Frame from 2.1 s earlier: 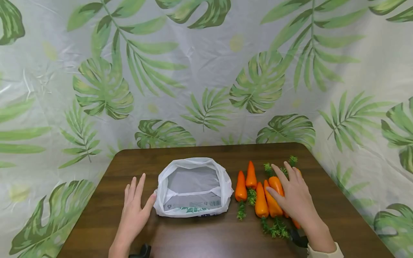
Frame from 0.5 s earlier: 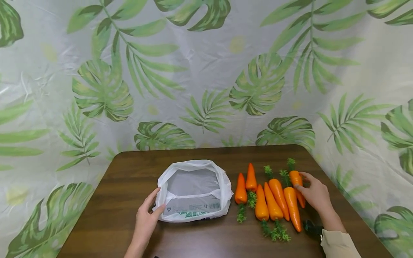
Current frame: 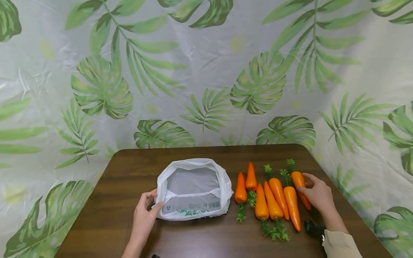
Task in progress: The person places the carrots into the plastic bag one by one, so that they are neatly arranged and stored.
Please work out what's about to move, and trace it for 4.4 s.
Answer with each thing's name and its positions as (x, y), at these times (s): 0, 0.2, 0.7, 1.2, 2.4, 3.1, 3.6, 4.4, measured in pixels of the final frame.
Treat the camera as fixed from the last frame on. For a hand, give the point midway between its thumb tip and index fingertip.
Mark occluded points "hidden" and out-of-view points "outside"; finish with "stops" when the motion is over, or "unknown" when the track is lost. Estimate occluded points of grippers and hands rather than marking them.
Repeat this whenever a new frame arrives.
orange carrot with green top: (301, 188) (302, 188) (302, 186) (297, 183) (261, 166) (222, 161) (201, 163) (196, 178)
right hand: (301, 179) (302, 180) (303, 179) (298, 177) (261, 159) (223, 156) (201, 160) (199, 176)

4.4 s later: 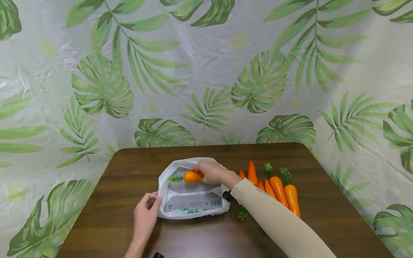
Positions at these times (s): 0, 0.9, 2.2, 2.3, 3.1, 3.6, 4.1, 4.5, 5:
right hand: (200, 175) (198, 170) (214, 158) (218, 157) (254, 164) (278, 172) (288, 179) (289, 185) (290, 187)

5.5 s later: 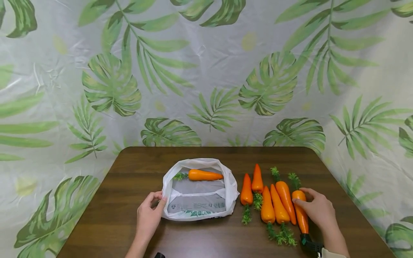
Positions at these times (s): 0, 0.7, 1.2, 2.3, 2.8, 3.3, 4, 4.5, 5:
orange carrot with green top: (301, 210) (303, 210) (300, 205) (271, 190) (256, 183) (239, 174) (212, 170) (202, 176) (200, 183)
right hand: (298, 192) (297, 192) (293, 186) (264, 173) (248, 166) (231, 162) (205, 164) (197, 173) (198, 182)

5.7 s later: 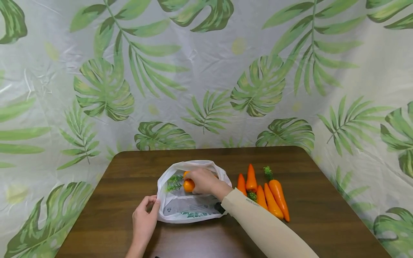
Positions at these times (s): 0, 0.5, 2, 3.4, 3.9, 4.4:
right hand: (192, 185) (192, 183) (207, 170) (268, 176) (275, 183) (277, 185)

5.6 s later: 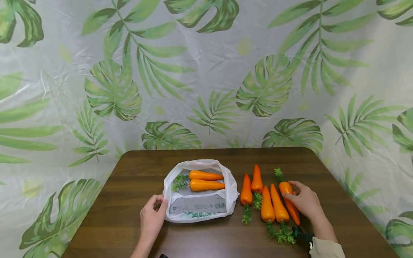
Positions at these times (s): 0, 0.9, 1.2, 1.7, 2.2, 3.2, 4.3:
orange carrot with green top: (289, 201) (285, 194) (282, 189) (276, 183) (267, 178) (250, 175) (221, 168)
right hand: (287, 187) (282, 181) (279, 175) (273, 170) (263, 165) (245, 162) (217, 165)

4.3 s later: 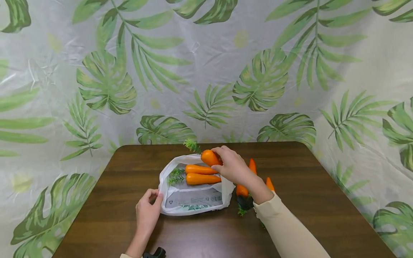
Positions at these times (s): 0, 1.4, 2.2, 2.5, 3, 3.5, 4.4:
orange carrot with green top: (217, 163) (199, 187) (198, 191) (198, 190) (201, 191) stops
right hand: (213, 159) (199, 184) (197, 188) (198, 188) (200, 182) (209, 177) (240, 177)

